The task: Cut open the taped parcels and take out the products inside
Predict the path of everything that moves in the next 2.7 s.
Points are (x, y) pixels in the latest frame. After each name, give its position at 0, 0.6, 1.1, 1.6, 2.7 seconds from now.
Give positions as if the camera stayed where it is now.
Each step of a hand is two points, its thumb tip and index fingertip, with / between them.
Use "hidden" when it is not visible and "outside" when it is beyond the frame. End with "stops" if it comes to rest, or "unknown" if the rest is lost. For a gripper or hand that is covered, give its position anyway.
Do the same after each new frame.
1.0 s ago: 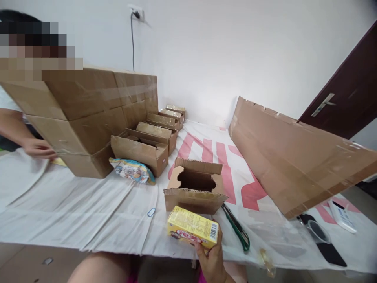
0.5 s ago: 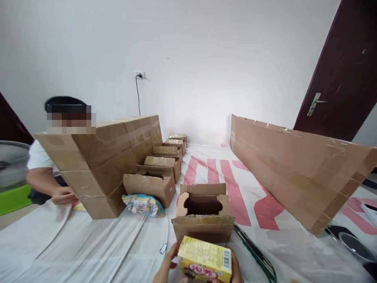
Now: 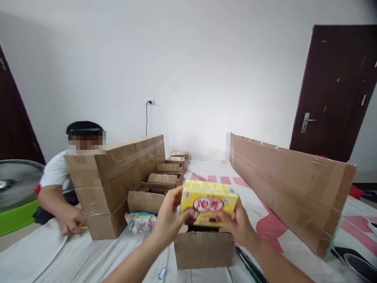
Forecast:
yellow snack box: (209, 204) (230, 224) (214, 251) (202, 272) (201, 272)
open empty cardboard box: (204, 242) (204, 242) (205, 229) stops
green utility knife: (250, 266) (250, 266) (250, 266) (250, 266) (243, 255)
left hand: (191, 209)/(184, 190) (181, 231)/(183, 213) (182, 230)/(182, 240) (181, 232)/(183, 237) (170, 223)/(173, 224)
right hand: (222, 214)/(223, 198) (248, 225)/(241, 211) unknown

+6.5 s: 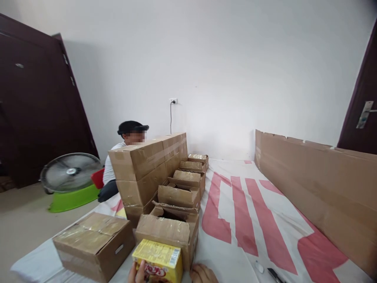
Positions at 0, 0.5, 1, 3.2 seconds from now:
yellow snack box: hidden (168, 241) (179, 216) (179, 217)
open empty cardboard box: hidden (176, 220) (183, 201) (183, 200)
taped cardboard parcel with red packet: (94, 244) (94, 244) (94, 244) (236, 281)

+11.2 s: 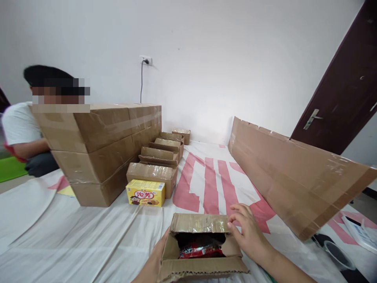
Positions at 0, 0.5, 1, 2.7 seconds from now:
left hand: (177, 278)/(177, 226) (178, 268)/(176, 223) unknown
right hand: (231, 221)/(230, 225) (222, 226)/(219, 232) (225, 249)/(229, 253) (244, 266)/(237, 242)

